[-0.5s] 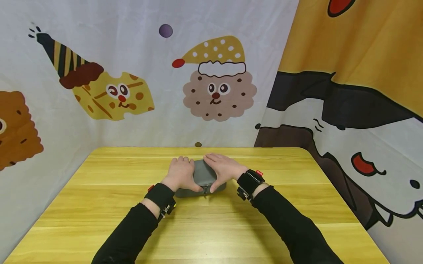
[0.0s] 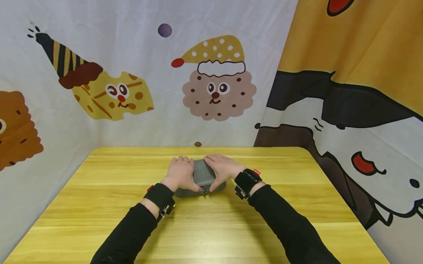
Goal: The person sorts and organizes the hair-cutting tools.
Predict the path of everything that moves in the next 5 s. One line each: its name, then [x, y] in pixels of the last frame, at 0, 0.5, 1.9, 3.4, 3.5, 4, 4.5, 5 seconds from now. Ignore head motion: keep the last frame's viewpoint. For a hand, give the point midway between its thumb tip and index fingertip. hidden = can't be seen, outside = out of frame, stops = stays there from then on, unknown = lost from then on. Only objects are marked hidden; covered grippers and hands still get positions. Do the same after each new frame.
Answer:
left hand: [197, 176] [198, 176] [190, 175] [197, 190] stops

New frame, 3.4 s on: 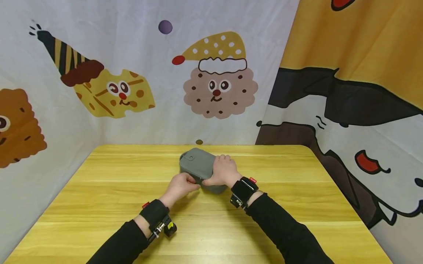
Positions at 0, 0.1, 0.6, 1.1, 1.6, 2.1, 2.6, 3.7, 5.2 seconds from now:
left hand: [197, 189] [198, 189] [199, 188] [200, 188] [197, 186] [196, 183] [195, 184] [194, 182] [189, 180]

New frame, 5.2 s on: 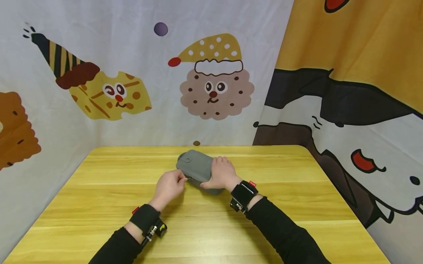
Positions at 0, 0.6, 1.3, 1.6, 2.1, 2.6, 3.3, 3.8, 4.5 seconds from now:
left hand: [186, 181] [181, 180] [175, 179] [172, 179] [170, 179] [169, 178] [170, 178] [170, 177] [171, 172]

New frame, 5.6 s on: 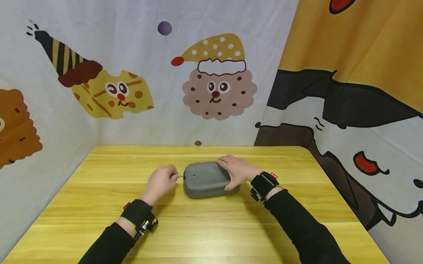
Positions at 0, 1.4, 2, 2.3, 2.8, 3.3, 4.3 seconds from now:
right hand: [221, 175] [195, 174] [191, 176] [191, 176] [191, 176] [191, 176] [196, 177]

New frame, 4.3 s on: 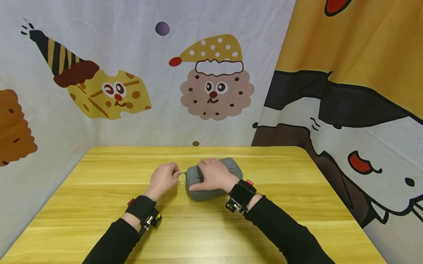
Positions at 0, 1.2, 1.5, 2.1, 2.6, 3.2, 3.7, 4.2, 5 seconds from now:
left hand: [180, 174] [181, 173] [182, 171] [188, 166] [189, 166] [184, 164] [189, 174] [202, 187] unknown
right hand: [194, 178] [197, 183] [198, 182] [198, 183] [197, 184] [199, 180] [223, 166] [233, 169] unknown

